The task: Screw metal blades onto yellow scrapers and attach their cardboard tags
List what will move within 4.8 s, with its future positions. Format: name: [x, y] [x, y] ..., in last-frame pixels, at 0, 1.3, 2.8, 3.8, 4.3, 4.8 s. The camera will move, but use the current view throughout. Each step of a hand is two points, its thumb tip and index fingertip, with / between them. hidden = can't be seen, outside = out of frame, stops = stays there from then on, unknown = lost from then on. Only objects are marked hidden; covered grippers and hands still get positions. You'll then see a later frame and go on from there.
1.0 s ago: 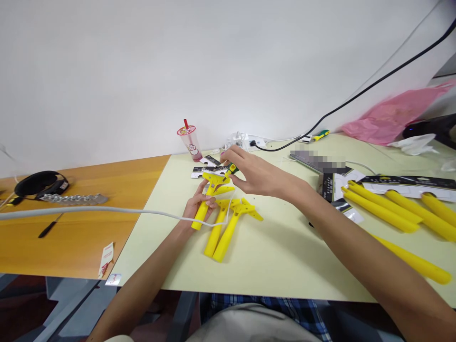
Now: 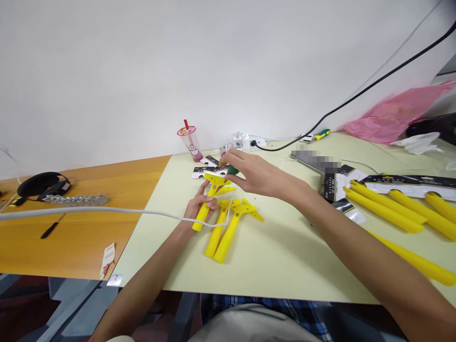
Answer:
green and yellow screwdriver: [231, 171] [235, 169] [236, 170] [237, 164] [249, 131] [250, 140]
yellow scraper with blade: [208, 199] [207, 199] [207, 199] [204, 197] [202, 197] [199, 193]
left hand: [212, 199]/[210, 180] [211, 198]/[209, 178] [211, 199]/[210, 178] [209, 197]/[207, 177] [206, 196]/[202, 173] [201, 191]/[197, 173]
right hand: [229, 175]/[221, 170] [229, 173]/[229, 164] [229, 174]/[232, 169] [232, 169]/[236, 164] [250, 125]/[267, 127] [234, 135]/[239, 145]

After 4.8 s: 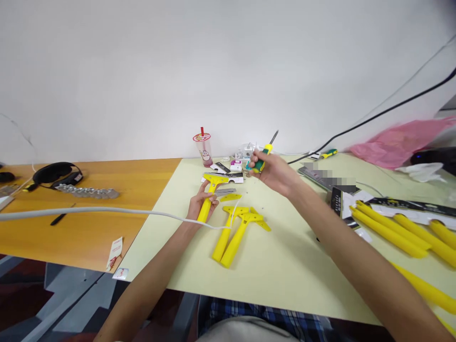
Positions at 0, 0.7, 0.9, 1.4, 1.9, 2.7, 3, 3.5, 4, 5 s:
green and yellow screwdriver: [266, 152] [234, 156] [229, 157] [303, 113] [324, 118] [304, 123] [312, 116] [319, 118] [330, 114] [310, 117]
yellow scraper with blade: [209, 197] [196, 192] [195, 192] [201, 189] [233, 120] [233, 124] [250, 130] [248, 136] [254, 144] [257, 158]
black and white cardboard tag: [228, 177] [228, 177] [214, 171] [257, 148] [284, 162] [261, 166] [266, 165] [270, 164] [271, 156] [254, 143]
left hand: [213, 194]/[209, 177] [198, 187]/[194, 174] [197, 187]/[193, 174] [205, 178]/[200, 172] [240, 107]/[226, 101] [243, 114]/[215, 90] [258, 120]/[232, 96] [246, 116]/[227, 106] [253, 125]/[234, 123] [260, 142]/[258, 140]

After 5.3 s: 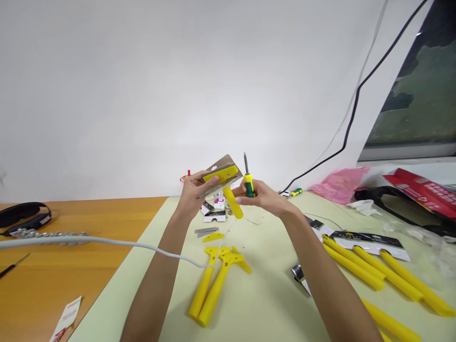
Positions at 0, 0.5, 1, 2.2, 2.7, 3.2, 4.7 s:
green and yellow screwdriver: [248, 179] [244, 184] [257, 169] [251, 174] [247, 176] [252, 174] [259, 172]
yellow scraper with blade: [228, 191] [225, 204] [237, 178] [228, 182] [223, 181] [230, 176] [242, 212]
black and white cardboard tag: [219, 176] [212, 210] [226, 169] [218, 164] [216, 164] [219, 171] [235, 192]
left hand: [224, 179]/[221, 176] [186, 168]/[217, 176] [199, 165]/[219, 166] [219, 173]/[213, 165] [210, 166]/[217, 166] [191, 158]/[222, 162] [239, 190]/[235, 182]
right hand: [234, 202]/[247, 193] [232, 216]/[246, 197] [232, 188]/[253, 184] [229, 191]/[247, 189] [228, 196]/[245, 189] [229, 185]/[249, 184] [244, 188]/[257, 185]

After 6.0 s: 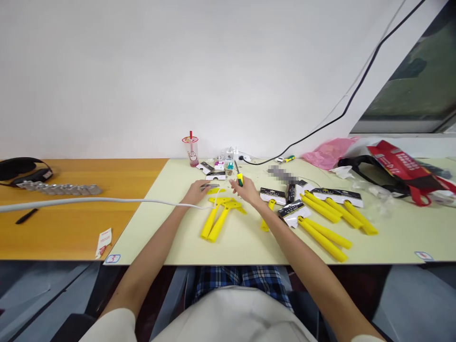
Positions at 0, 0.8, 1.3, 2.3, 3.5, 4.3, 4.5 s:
green and yellow screwdriver: [239, 177] [242, 182] [240, 184] [235, 187] [239, 186] [256, 182] [256, 185]
yellow scraper handle: [212, 216] [212, 216] [213, 218] [208, 190] [228, 192] [251, 189] [251, 194]
left hand: [215, 188]/[213, 185] [227, 201]/[223, 200] [230, 206]/[226, 202] [205, 172]/[208, 170] [227, 183]/[227, 184] [213, 188]/[209, 186] [212, 189]/[207, 187]
right hand: [229, 177]/[238, 187] [230, 188]/[234, 190] [232, 189]/[236, 191] [226, 190]/[229, 187] [228, 184]/[230, 187] [245, 179]/[248, 180] [244, 184]/[247, 186]

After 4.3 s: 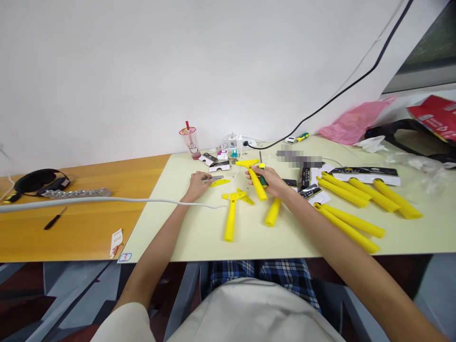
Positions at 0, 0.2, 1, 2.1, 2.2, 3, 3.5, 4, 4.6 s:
green and yellow screwdriver: [261, 169] [261, 172] [252, 180] [246, 180] [246, 180] [252, 180] [258, 177] [261, 174] [264, 173]
yellow scraper handle: [255, 178] [255, 183] [252, 193] [257, 197] [256, 197] [257, 199] [260, 196] [260, 193] [262, 190]
metal scraper blade: [215, 178] [215, 178] [229, 177] [236, 183] [235, 183] [235, 185] [239, 180] [242, 176] [244, 174]
left hand: [216, 180]/[211, 178] [215, 180]/[210, 179] [229, 179]/[227, 176] [236, 184]/[234, 184] [236, 184]/[234, 184] [236, 185]/[234, 184] [223, 179]/[222, 180] [222, 186]/[222, 183] [243, 194]/[240, 188]
right hand: [249, 166]/[253, 168] [248, 173]/[252, 174] [240, 184]/[242, 184] [237, 183]/[242, 189] [238, 184]/[243, 188] [238, 186]/[247, 185] [242, 180]/[252, 178] [244, 176]/[255, 176] [247, 172]/[257, 174]

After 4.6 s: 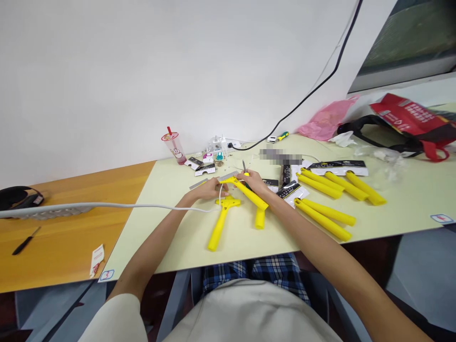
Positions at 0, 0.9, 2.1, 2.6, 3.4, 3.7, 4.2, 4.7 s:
green and yellow screwdriver: [247, 174] [245, 174] [239, 179] [238, 181] stops
yellow scraper handle: [246, 191] [246, 191] [243, 196] [243, 199] [243, 201] [243, 202] stops
metal scraper blade: [228, 177] [227, 177] [223, 185] [221, 188] stops
small yellow clamp plate: [208, 186] [211, 186] [206, 179] [206, 182] [213, 184] [214, 183] [216, 185] [219, 186]
left hand: [228, 196]/[226, 191] [216, 192]/[213, 186] [208, 180]/[203, 175] [205, 175]/[204, 177] [215, 182]/[213, 178] [217, 184]/[214, 179] [218, 182]/[216, 181] [220, 184]/[218, 183]
right hand: [231, 174]/[241, 175] [229, 176]/[239, 176] [225, 185]/[236, 182] [224, 189]/[234, 185] stops

